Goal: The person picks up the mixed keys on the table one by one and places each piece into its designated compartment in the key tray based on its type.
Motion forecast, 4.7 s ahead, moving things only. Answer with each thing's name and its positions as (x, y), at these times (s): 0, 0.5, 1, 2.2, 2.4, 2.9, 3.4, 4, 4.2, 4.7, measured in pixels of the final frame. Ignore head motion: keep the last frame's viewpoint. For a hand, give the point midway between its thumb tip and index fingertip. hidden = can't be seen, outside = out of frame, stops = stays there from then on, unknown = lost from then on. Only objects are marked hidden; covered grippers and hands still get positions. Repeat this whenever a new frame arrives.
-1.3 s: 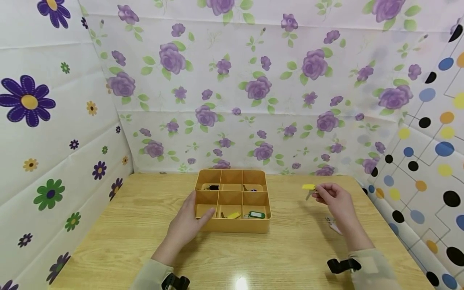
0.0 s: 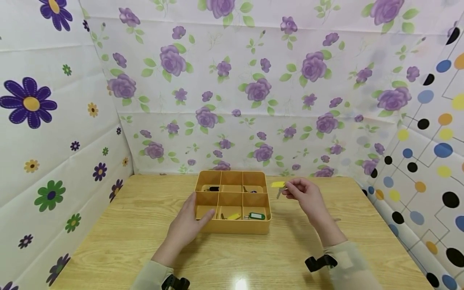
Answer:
key with yellow tag: (280, 187) (266, 188) (253, 191) (235, 200) (229, 213) stops
right hand: (281, 183) (269, 185) (255, 187) (238, 196) (237, 195) (239, 194) (245, 192) (259, 192) (264, 191) (278, 192)

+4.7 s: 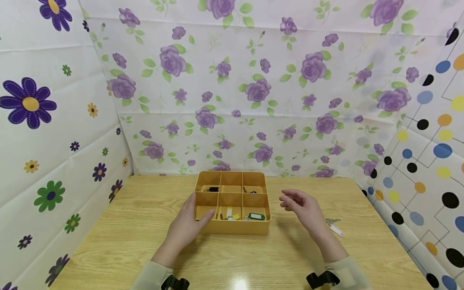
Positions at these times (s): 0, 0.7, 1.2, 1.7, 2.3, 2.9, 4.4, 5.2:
right hand: (278, 192) (295, 191) (309, 191) (321, 195) (335, 201) (340, 211) (332, 221) (331, 219)

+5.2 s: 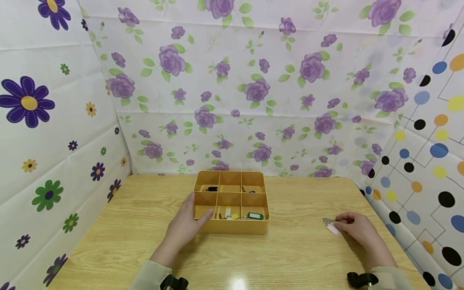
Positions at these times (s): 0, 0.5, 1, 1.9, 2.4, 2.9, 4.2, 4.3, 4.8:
key with pale pink tag: (331, 226) (329, 225) (328, 226) (329, 217) (321, 206) (313, 200) (272, 190) (269, 190) (252, 190)
right hand: (329, 219) (330, 220) (329, 219) (332, 214) (325, 208) (315, 200) (275, 190) (273, 190) (257, 190)

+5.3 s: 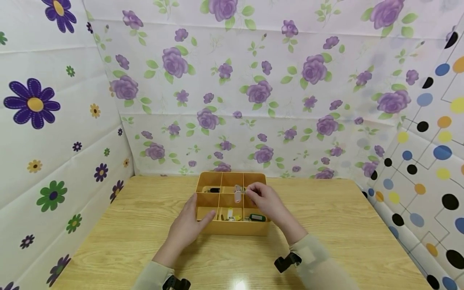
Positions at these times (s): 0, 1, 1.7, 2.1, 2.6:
key with pale pink tag: (239, 193) (217, 198) (210, 200) (206, 216) hidden
right hand: (243, 191) (222, 194) (217, 197) (213, 198) (218, 197)

